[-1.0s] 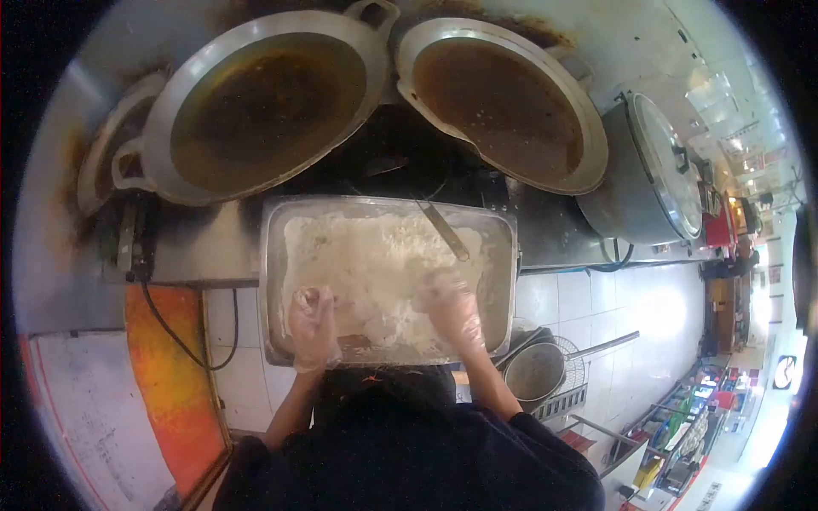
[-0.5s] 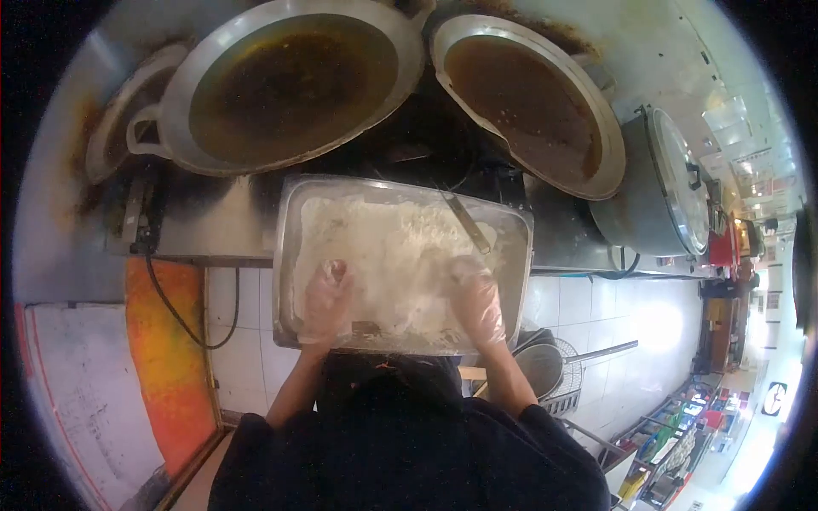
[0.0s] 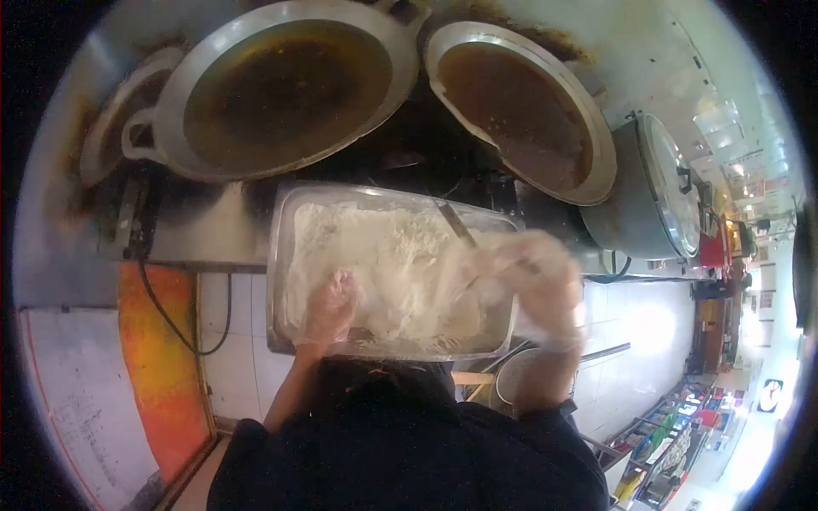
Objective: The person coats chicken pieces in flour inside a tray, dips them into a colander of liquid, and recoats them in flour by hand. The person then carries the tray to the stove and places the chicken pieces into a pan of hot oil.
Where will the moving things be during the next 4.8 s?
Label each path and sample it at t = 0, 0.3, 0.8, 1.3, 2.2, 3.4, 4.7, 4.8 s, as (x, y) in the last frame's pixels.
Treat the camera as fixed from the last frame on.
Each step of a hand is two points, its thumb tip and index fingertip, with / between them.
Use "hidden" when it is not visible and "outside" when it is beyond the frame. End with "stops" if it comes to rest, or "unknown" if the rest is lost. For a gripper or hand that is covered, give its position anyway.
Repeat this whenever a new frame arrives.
flour-coated chicken piece: (470, 271) (556, 132) (533, 120) (533, 120) (533, 120) (533, 120) hidden hidden
flour-coated chicken piece: hidden hidden hidden hidden hidden (383, 284) (509, 105) (507, 115)
left hand: (357, 285)/(351, 279) (356, 294)/(352, 282) (359, 282)/(350, 273) (363, 300)/(350, 282) (346, 291)/(341, 279) (391, 291)/(384, 269) (380, 292)/(371, 286) (373, 295)/(366, 292)
right hand: (498, 265)/(494, 254) (584, 117)/(581, 101) (566, 99)/(568, 96) (406, 329)/(413, 327) (398, 305)/(405, 279) (401, 298)/(394, 286) (516, 84)/(513, 80) (530, 78)/(531, 81)

